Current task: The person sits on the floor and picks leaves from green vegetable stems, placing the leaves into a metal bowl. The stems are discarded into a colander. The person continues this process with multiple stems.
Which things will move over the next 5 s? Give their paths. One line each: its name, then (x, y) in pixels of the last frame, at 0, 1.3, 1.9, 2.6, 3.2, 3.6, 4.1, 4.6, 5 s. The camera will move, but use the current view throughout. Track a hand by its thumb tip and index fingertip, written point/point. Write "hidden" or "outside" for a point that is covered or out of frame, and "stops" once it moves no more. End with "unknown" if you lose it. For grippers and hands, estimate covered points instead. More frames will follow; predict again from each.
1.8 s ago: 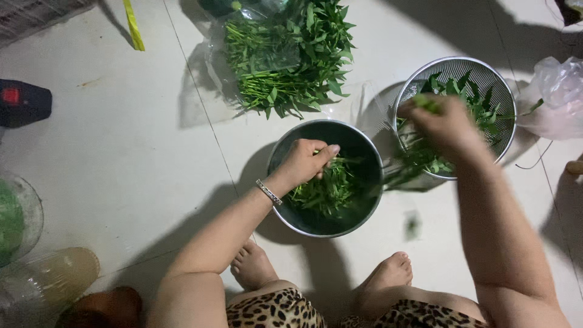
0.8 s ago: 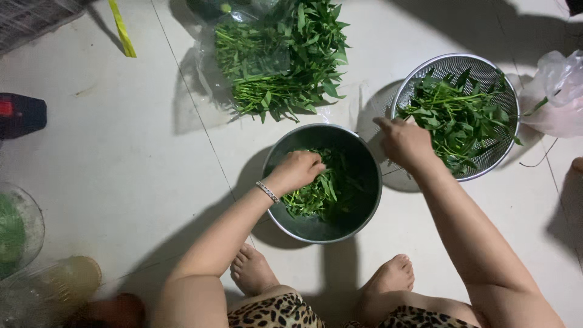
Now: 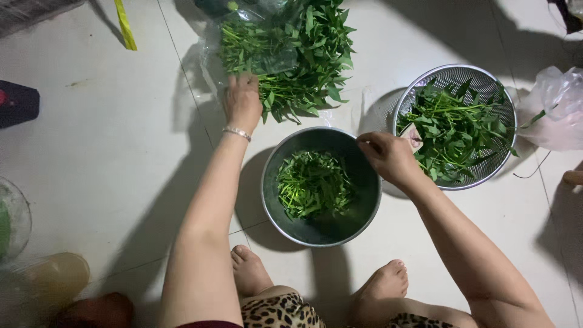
large bundle of water spinach: (290, 58) (291, 62) (303, 82) stops
clear plastic vegetable bag: (246, 51) (243, 46) (249, 80) stops
left hand: (252, 95)/(254, 85) (276, 74)/(262, 43) (292, 124)/(293, 107) (273, 93)/(265, 88) (271, 108)/(271, 97) (276, 119)/(268, 116) (273, 108)/(276, 108) (266, 93)/(270, 86) (264, 111)/(265, 100)
right hand: (360, 146)/(357, 139) (352, 144)/(349, 141) (348, 145)/(346, 140) (359, 153)/(354, 146) (358, 155)/(354, 149) (358, 159)/(355, 150) (353, 161)/(349, 153) (349, 161)/(346, 154) (349, 163)/(346, 157)

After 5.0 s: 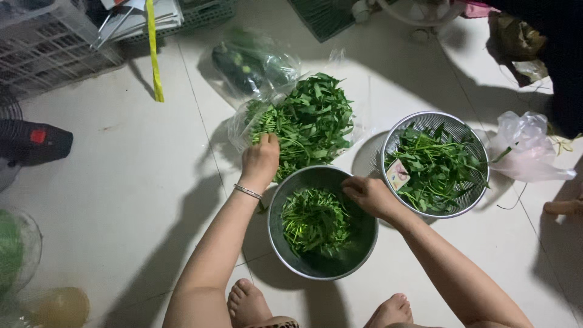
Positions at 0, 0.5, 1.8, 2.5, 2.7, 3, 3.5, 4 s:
thin water spinach sprig: (287, 138) (286, 112) (318, 205) (352, 192) (347, 196) (351, 194) stops
small green stem scrap: (261, 207) (261, 207) (261, 207) (261, 191) (261, 187) (260, 181) hidden hidden
left hand: (269, 148)/(271, 138) (258, 136)/(263, 136) (312, 205)/(314, 206) (273, 188)/(270, 180) (253, 217)/(259, 199) (258, 184)/(262, 179) (278, 157)/(280, 148) (256, 136)/(260, 137)
right hand: (344, 191)/(341, 186) (354, 175)/(351, 173) (321, 208)/(318, 202) (353, 172)/(352, 172) (345, 178)/(346, 180) (350, 173)/(352, 174) stops

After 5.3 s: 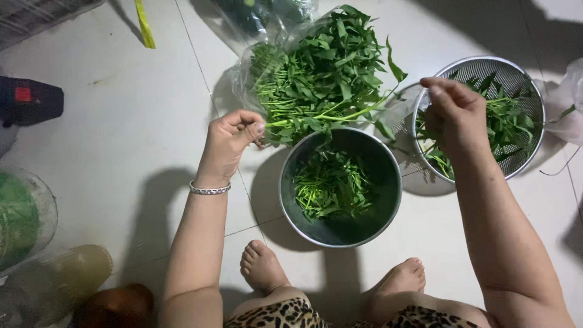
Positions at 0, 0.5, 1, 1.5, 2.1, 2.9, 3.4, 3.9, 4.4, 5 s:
leafy water spinach stem: (335, 118) (322, 134) (337, 131) (323, 141) (344, 152) (352, 163) (391, 169) (399, 182) (389, 185) (367, 157)
leafy water spinach stem: hidden hidden hidden hidden hidden hidden hidden (322, 106) (309, 106) (293, 100)
left hand: (265, 127)/(262, 124) (269, 126)/(268, 125) (265, 125)/(264, 124) (281, 140)/(281, 139) (305, 156)/(297, 162) (327, 159)/(329, 175) (306, 126)/(309, 128) (295, 108)/(295, 107) (262, 113)/(267, 110) (230, 114)/(237, 111)
right hand: (433, 89)/(424, 84) (377, 145)/(370, 136) (398, 118)/(394, 117) (362, 151)/(357, 140) (390, 147)/(383, 141) (333, 182)/(335, 179) (405, 118)/(393, 126) (391, 132)/(385, 146) (397, 126)/(386, 121) (345, 119)/(340, 106)

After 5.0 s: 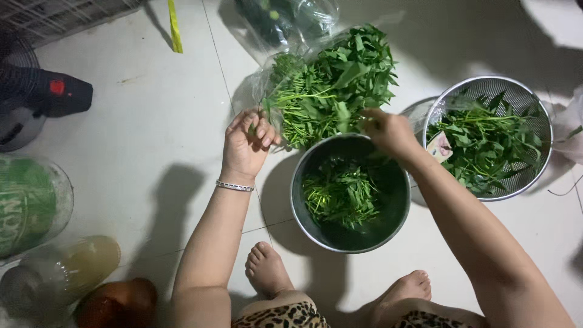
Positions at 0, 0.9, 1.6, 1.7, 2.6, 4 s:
leafy water spinach stem: (379, 164) (389, 167) (394, 175) (388, 183) (387, 183) (388, 176)
leafy water spinach stem: (314, 105) (345, 122) (348, 150) (353, 160) (379, 175) (384, 153)
left hand: (255, 114)/(262, 112) (305, 127)/(311, 125) (329, 152)/(326, 148) (338, 160)/(332, 154) (352, 195)/(354, 192) (329, 136)/(329, 137)
right hand: (359, 127)/(355, 115) (378, 131)/(376, 118) (379, 152)/(373, 142) (369, 169)/(363, 157) (367, 162)/(367, 158) (353, 140)/(354, 127)

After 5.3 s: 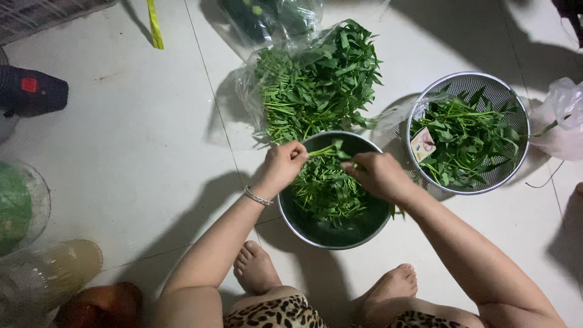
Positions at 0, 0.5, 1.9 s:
leafy water spinach stem: (387, 200) (376, 203) (394, 185)
leafy water spinach stem: (372, 182) (363, 185) (391, 167)
leafy water spinach stem: (328, 150) (336, 171) (392, 176)
left hand: (305, 157)/(307, 157) (323, 173)/(329, 171) (286, 109)/(286, 113)
right hand: (347, 169)/(349, 171) (336, 176)/(333, 168) (372, 154)/(370, 149)

